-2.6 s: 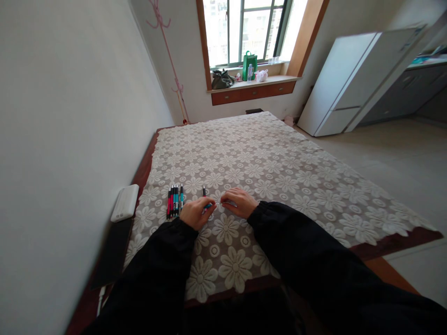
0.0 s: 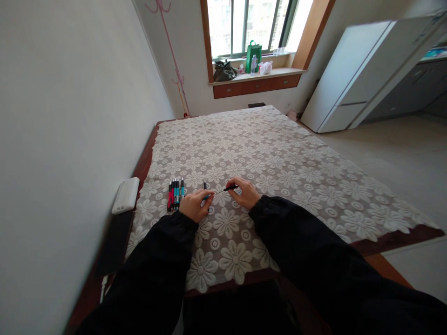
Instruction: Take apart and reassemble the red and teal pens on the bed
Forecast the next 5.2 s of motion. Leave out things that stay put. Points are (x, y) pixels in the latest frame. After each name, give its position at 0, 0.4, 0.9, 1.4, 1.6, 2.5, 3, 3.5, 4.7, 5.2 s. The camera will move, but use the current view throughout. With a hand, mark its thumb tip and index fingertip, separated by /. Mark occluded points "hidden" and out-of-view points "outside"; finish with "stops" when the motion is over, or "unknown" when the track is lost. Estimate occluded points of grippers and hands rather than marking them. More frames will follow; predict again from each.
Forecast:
teal pen: (205, 198) (206, 201) (210, 201) (215, 200) stops
black grip section of teal pen: (230, 188) (227, 191) (224, 198) (225, 197) (226, 197) (228, 198) (226, 195) hidden hidden hidden
right hand: (231, 192)/(227, 189) (227, 195)/(224, 194) (222, 201)/(222, 198) (224, 200)/(221, 198) (223, 201)/(221, 199) (223, 202)/(222, 195) (224, 199)/(221, 197) (224, 198)/(225, 202) (223, 197)/(226, 197) (223, 199)/(224, 196)

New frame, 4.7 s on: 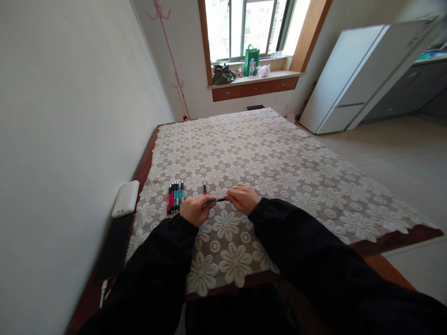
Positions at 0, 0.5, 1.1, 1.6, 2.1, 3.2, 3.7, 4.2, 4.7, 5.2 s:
teal pen: (216, 200) (214, 199) (214, 193) (215, 191) (214, 191) (213, 192) (213, 188) (222, 187) (240, 204) (226, 204)
red pen: (205, 190) (205, 190) (205, 190) (205, 190) (205, 190) (205, 190) (205, 190) (205, 190) (205, 197) (213, 203)
left hand: (214, 203)/(215, 198) (214, 202)/(215, 198) (209, 197)/(208, 197) (205, 190)/(203, 189) (202, 189)/(201, 189) (201, 189)/(198, 187) (201, 187)/(200, 181) (212, 198)/(211, 197) (209, 200)/(207, 195) (216, 206)/(218, 205)
right hand: (223, 198)/(226, 199) (222, 200)/(223, 197) (228, 191)/(226, 190) (228, 191)/(225, 188) (226, 193)/(225, 190) (226, 193)/(231, 199) (227, 192)/(230, 195) (232, 179)/(233, 182) (230, 186)/(227, 185) (224, 197)/(220, 192)

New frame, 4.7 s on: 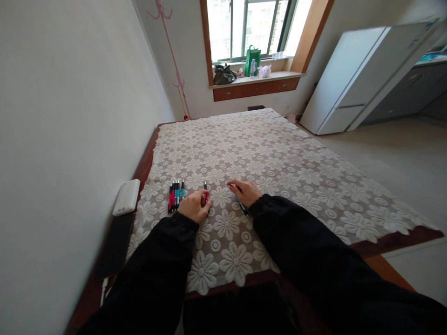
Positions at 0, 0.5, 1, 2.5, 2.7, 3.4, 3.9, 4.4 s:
teal pen: (241, 204) (227, 204) (225, 203) (254, 174) stops
red pen: (206, 196) (214, 203) (219, 206) (211, 193) (212, 195) (223, 190) (221, 195) (222, 198)
left hand: (210, 200)/(208, 195) (217, 206)/(219, 205) (219, 209)/(223, 205) (212, 196)/(210, 190) (213, 196)/(204, 191) (213, 198)/(212, 192) (211, 197)/(211, 200) (211, 197)/(207, 209)
right hand: (231, 186)/(228, 185) (225, 197)/(221, 192) (224, 202)/(223, 202) (237, 183)/(232, 186) (224, 201)/(221, 197) (234, 181)/(237, 192) (232, 185)/(244, 195) (233, 186)/(243, 196)

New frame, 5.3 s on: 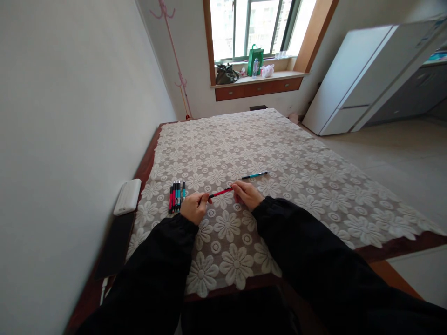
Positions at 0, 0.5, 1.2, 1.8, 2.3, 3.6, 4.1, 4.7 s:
red pen: (221, 193) (221, 196) (221, 195) (222, 194) (225, 194) (232, 197) (233, 197) (231, 191)
left hand: (208, 195)/(211, 204) (209, 196)/(211, 206) (208, 196)/(211, 205) (209, 197)/(212, 201) (211, 200)/(215, 198) (207, 198)/(212, 196) (208, 199)/(213, 197) (208, 204)/(220, 199)
right hand: (231, 188)/(230, 191) (229, 192)/(227, 190) (229, 194)/(227, 189) (231, 193)/(226, 190) (234, 192)/(227, 191) (237, 197)/(233, 197) (239, 195)/(234, 192) (236, 189)/(233, 189)

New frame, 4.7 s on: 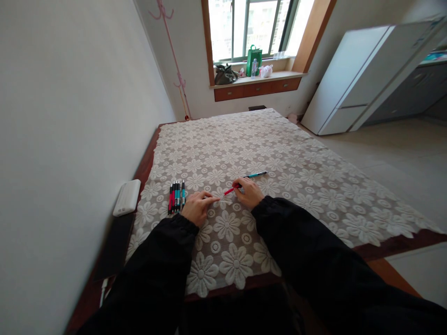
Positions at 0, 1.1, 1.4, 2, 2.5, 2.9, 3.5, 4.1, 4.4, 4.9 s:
red pen: (230, 191) (228, 198) (228, 199) (229, 197) (229, 198) (228, 198) (229, 200) (229, 200) stops
left hand: (208, 203)/(220, 198) (205, 201)/(210, 196) (205, 202)/(211, 200) (213, 206)/(214, 205) (210, 203)/(211, 202) (212, 203)/(212, 203) (213, 206)/(214, 206) (215, 208)/(216, 208) (204, 200)/(209, 198) (204, 199)/(208, 196)
right hand: (235, 189)/(232, 188) (231, 201)/(228, 201) (232, 201)/(229, 201) (232, 201)/(231, 201) (233, 201)/(232, 202) (233, 202)/(231, 203) (232, 207)/(230, 208) (232, 208)/(230, 208) (234, 194)/(231, 194) (232, 197)/(232, 196)

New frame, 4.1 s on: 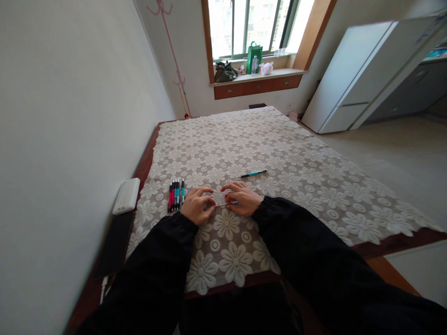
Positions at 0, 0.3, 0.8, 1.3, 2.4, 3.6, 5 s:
left hand: (215, 206)/(215, 206) (204, 199)/(209, 196) (203, 197)/(207, 194) (205, 198)/(207, 194) (205, 197)/(208, 194) (209, 201)/(212, 199) (211, 201)/(212, 201)
right hand: (231, 207)/(229, 206) (234, 193)/(231, 193) (231, 195)/(231, 195) (230, 196)/(230, 196) (229, 197)/(229, 196) (233, 200)/(230, 201) (236, 197)/(234, 198)

